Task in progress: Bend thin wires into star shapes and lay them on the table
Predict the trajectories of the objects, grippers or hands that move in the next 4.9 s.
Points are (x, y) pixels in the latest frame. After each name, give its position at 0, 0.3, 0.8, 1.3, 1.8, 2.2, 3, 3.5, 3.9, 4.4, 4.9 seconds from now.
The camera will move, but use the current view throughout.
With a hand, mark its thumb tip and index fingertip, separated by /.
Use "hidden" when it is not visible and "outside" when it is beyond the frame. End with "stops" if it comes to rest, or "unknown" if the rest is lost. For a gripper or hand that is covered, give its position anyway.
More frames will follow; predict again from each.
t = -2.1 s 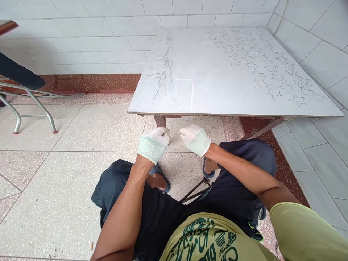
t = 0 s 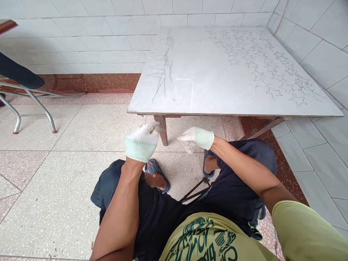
thin bent wire: (164, 130) (162, 131) (161, 130) (162, 130) (162, 129) (163, 130) (160, 128) (159, 128) (159, 130) (156, 127) (166, 128)
left hand: (156, 128)/(159, 125) (152, 127)/(156, 125) (155, 127)/(159, 125) (154, 127)/(159, 123) (154, 127)/(158, 123) (157, 127)/(160, 124) (153, 126)/(157, 123) (149, 125)/(154, 122) (150, 126)/(154, 124) (146, 123)/(150, 123) (158, 127)/(163, 127)
right hand: (175, 140)/(188, 148) (175, 139)/(189, 147) (183, 149)/(194, 152) (181, 153)/(200, 154) (189, 128)/(181, 149) (175, 143)/(172, 144) (175, 140)/(165, 141) (182, 120)/(180, 144) (178, 145)/(179, 148) (176, 141)/(173, 143) (181, 133)/(179, 132)

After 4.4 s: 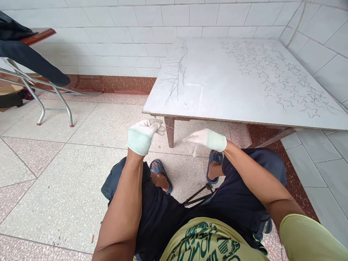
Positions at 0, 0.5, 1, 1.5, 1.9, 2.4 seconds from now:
thin bent wire: (167, 127) (176, 129) (181, 134) (182, 134) (181, 138) (183, 105)
left hand: (159, 123)/(162, 123) (169, 127)/(173, 128) (180, 130)/(180, 131) (176, 131)/(178, 133) (174, 129)/(174, 131) (152, 113)/(158, 120)
right hand: (185, 142)/(182, 144) (190, 134)/(188, 134) (184, 137)/(181, 140) (187, 135)/(192, 143) (190, 148)/(201, 154) (197, 129)/(206, 139)

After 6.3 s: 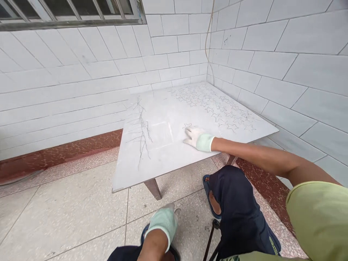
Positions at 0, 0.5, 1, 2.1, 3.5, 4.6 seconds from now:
thin wire star: (185, 129) (193, 153) (187, 141) (159, 159) (161, 168) (160, 167)
left hand: (177, 211)/(175, 212) (180, 198)/(174, 194) (157, 178)/(150, 168) (158, 166)/(161, 171) (158, 170)/(157, 166) (153, 175)/(153, 167)
right hand: (183, 140)/(186, 135) (198, 161)/(191, 162) (192, 139)/(187, 141) (159, 155)/(155, 154) (160, 167)/(161, 173) (163, 165)/(170, 172)

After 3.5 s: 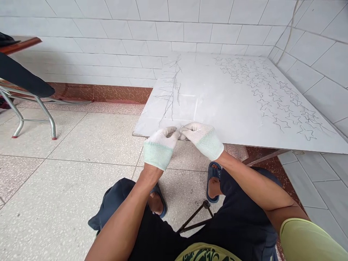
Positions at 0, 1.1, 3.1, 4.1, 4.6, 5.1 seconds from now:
left hand: (177, 132)/(177, 129) (171, 134)/(172, 127) (172, 139)/(173, 136) (176, 142)/(180, 146) (174, 143)/(176, 136) unknown
right hand: (180, 130)/(179, 136) (185, 129)/(189, 138) (186, 126)/(191, 132) (186, 128)/(189, 134) (187, 125)/(191, 132) (186, 127)/(188, 134)

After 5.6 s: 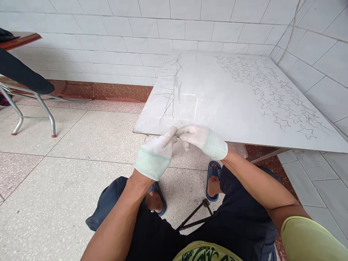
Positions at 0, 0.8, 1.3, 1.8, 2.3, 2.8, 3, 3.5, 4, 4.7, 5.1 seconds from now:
thin wire star: (177, 133) (175, 136) (175, 136) (175, 135) (174, 136) (174, 133) (175, 133) (172, 135) (171, 136) (171, 135) (170, 133)
left hand: (171, 139)/(174, 130) (168, 134)/(171, 131) (169, 136)/(170, 132) (164, 134)/(165, 129) (166, 134)/(167, 130) (167, 134)/(169, 132) (169, 135)/(169, 133) (163, 135)/(165, 130) (160, 133)/(162, 128) (159, 131)/(162, 125) (153, 128)/(157, 122)
right hand: (180, 136)/(176, 139) (174, 137)/(176, 142) (174, 138)/(176, 143) (179, 134)/(176, 141) (175, 138)/(179, 140) (178, 138)/(176, 134) (179, 138)/(179, 140) (174, 136)/(172, 140) (174, 140)/(176, 145) (176, 139)/(170, 141) (181, 133)/(178, 126)

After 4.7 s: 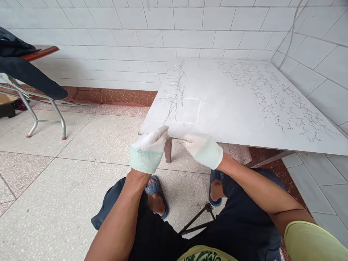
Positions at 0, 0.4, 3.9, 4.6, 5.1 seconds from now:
thin wire star: (174, 137) (173, 134) (169, 136) (166, 135) (164, 139)
right hand: (178, 140)/(173, 143) (183, 135)/(180, 128) (186, 144)/(185, 144) (183, 147)/(181, 145) (182, 156)/(180, 161)

